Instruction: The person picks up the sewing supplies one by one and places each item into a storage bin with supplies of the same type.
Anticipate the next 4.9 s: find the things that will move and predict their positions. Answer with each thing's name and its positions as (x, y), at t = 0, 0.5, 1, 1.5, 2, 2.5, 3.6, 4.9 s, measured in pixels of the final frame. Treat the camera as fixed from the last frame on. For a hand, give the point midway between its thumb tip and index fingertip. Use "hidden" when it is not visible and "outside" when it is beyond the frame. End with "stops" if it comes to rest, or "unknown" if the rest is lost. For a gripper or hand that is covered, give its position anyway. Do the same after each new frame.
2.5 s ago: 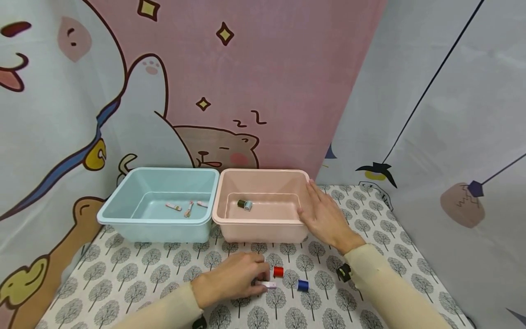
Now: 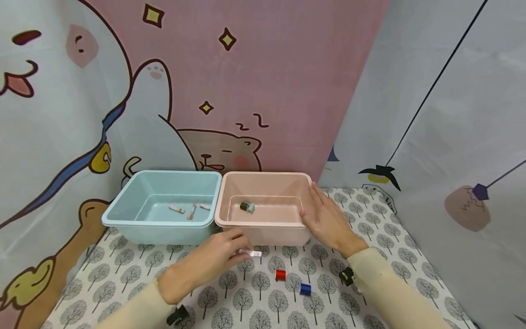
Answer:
small white sewing clip: (252, 253) (246, 240) (232, 214) (218, 192) (207, 178) (202, 170) (205, 216) (205, 216)
left hand: (256, 257) (250, 244) (236, 218) (221, 195) (212, 181) (205, 174) (206, 171) (236, 211)

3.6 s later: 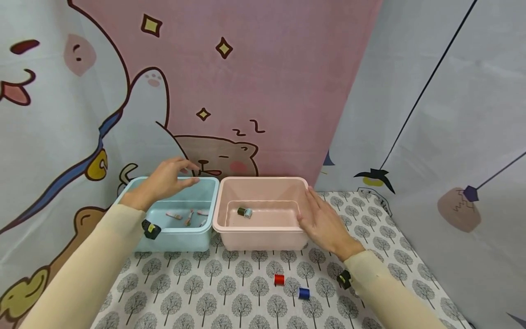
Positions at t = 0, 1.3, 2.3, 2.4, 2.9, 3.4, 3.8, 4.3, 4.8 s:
red thread spool: (279, 280) (279, 280) (279, 280) (279, 280) (279, 280) (279, 280) (279, 279) (274, 276) (272, 261)
left hand: (204, 176) (234, 216) (279, 268) (282, 272) (288, 280) (289, 283) (288, 282) (284, 280) (280, 264)

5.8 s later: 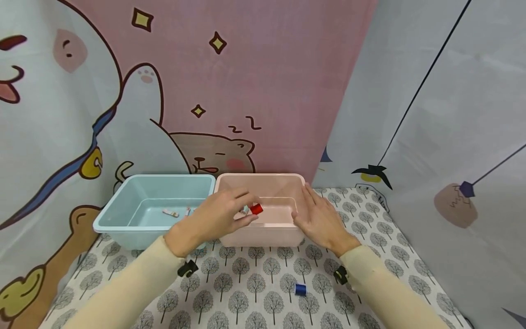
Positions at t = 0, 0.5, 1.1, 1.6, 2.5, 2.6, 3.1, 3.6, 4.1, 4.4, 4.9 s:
red thread spool: (256, 209) (247, 186) (252, 176) (257, 174) (259, 207) stops
left hand: (265, 213) (256, 189) (260, 178) (265, 178) (263, 178) (263, 179) (266, 189) (268, 207) (273, 223) (278, 238) (291, 261)

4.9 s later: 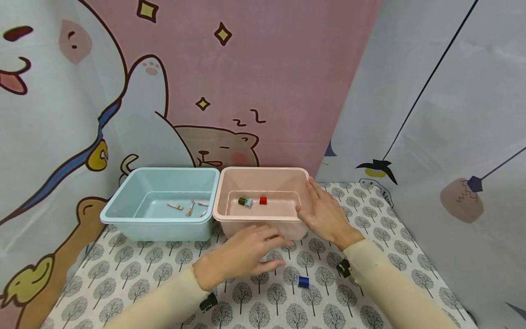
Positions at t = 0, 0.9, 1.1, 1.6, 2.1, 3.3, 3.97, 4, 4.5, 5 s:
dark blue thread spool: (303, 281) (303, 281) (303, 281) (304, 282) (303, 282) (298, 274) (292, 256) (292, 255) (286, 235) (283, 213)
left hand: (295, 255) (311, 280) (312, 282) (313, 284) (313, 286) (308, 278) (300, 260) (300, 258) (296, 238) (290, 213)

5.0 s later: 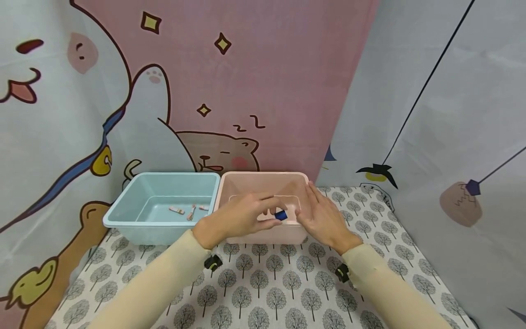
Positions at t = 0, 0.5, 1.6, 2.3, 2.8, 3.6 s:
dark blue thread spool: (281, 216) (276, 196) (281, 178) (282, 180) (271, 207) (271, 207)
left hand: (288, 216) (284, 198) (288, 180) (289, 180) (286, 180) (279, 183)

